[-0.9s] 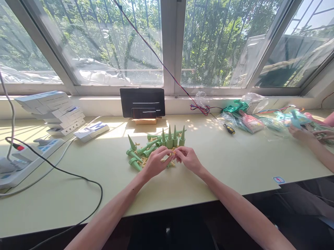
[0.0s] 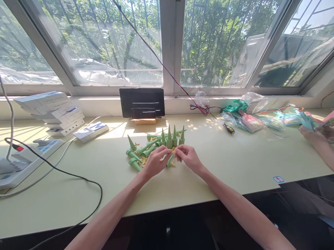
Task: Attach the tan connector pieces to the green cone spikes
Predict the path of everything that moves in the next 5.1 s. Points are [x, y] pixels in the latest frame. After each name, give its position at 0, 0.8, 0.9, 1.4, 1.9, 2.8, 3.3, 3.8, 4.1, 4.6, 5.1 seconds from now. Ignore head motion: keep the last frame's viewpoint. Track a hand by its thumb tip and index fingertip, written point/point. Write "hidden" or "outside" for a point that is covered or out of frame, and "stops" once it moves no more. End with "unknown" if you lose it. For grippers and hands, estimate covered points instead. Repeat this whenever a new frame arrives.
green cone spike: [170, 160] [170, 159] [170, 159] [169, 158] [169, 160] [162, 147] stops
left hand: [171, 154]/[173, 155] [170, 154]/[173, 152] [171, 154]/[173, 153] [173, 159]/[173, 157] [174, 162]/[175, 155] [165, 148]/[163, 142] [166, 148]/[163, 142] [165, 146]/[163, 142] [164, 145]/[163, 142] [164, 145]/[162, 142] [166, 147]/[165, 143]

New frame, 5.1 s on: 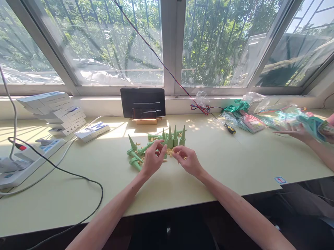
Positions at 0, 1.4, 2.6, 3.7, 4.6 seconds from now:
right hand: [173, 154]/[173, 153] [174, 152]/[176, 161] [171, 157]/[173, 157] stops

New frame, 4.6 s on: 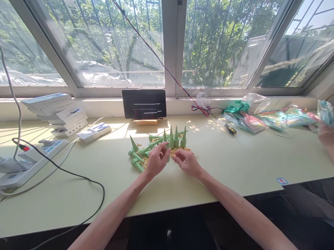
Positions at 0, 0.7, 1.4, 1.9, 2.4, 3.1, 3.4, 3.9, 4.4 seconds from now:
left hand: [170, 150]/[170, 145] [173, 154]/[171, 143] [175, 154]/[174, 145] [176, 155]/[175, 152] stops
right hand: [172, 157]/[174, 160] [176, 151]/[179, 161] stops

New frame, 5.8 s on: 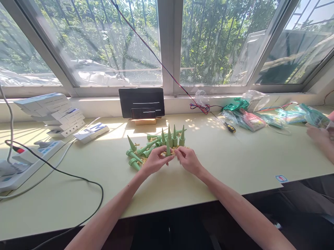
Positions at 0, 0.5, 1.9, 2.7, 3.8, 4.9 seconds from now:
left hand: [175, 157]/[174, 154] [174, 156]/[174, 153] [174, 155]/[174, 152] [173, 155]/[173, 153] [172, 153]/[177, 147] [172, 155]/[173, 154]
right hand: [175, 150]/[179, 158] [175, 152]/[175, 154] [175, 151]/[175, 157] [174, 153]/[173, 157] [171, 157]/[176, 160] [174, 154]/[174, 159]

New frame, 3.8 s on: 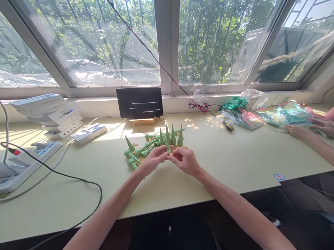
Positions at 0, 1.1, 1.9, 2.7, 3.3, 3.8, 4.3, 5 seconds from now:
green cone spike: [168, 147] [164, 147] [164, 148] [165, 149] [166, 151] [167, 153] stops
left hand: [170, 153]/[175, 146] [170, 155]/[171, 154] [170, 155]/[170, 154] [172, 157]/[172, 155] [173, 156]/[171, 157] stops
right hand: [169, 157]/[174, 160] [172, 153]/[172, 159] [172, 153]/[173, 160] [173, 152]/[181, 160] stops

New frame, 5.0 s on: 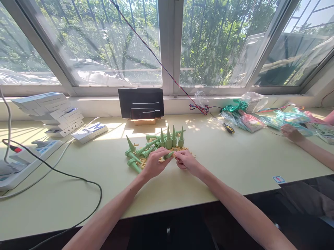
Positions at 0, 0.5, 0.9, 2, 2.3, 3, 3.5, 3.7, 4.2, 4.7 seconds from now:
green cone spike: [169, 155] [168, 149] [170, 151] [169, 148] [169, 148] [175, 155] [187, 146] [190, 140] [186, 140] [185, 141]
right hand: [173, 153]/[183, 159] [176, 148]/[176, 153] [173, 153]/[173, 153] [175, 149]/[178, 160] [177, 148]/[180, 158] [175, 150]/[180, 156] [190, 138]/[192, 144] [193, 131]/[195, 137] [187, 135]/[189, 140] [186, 136]/[186, 135]

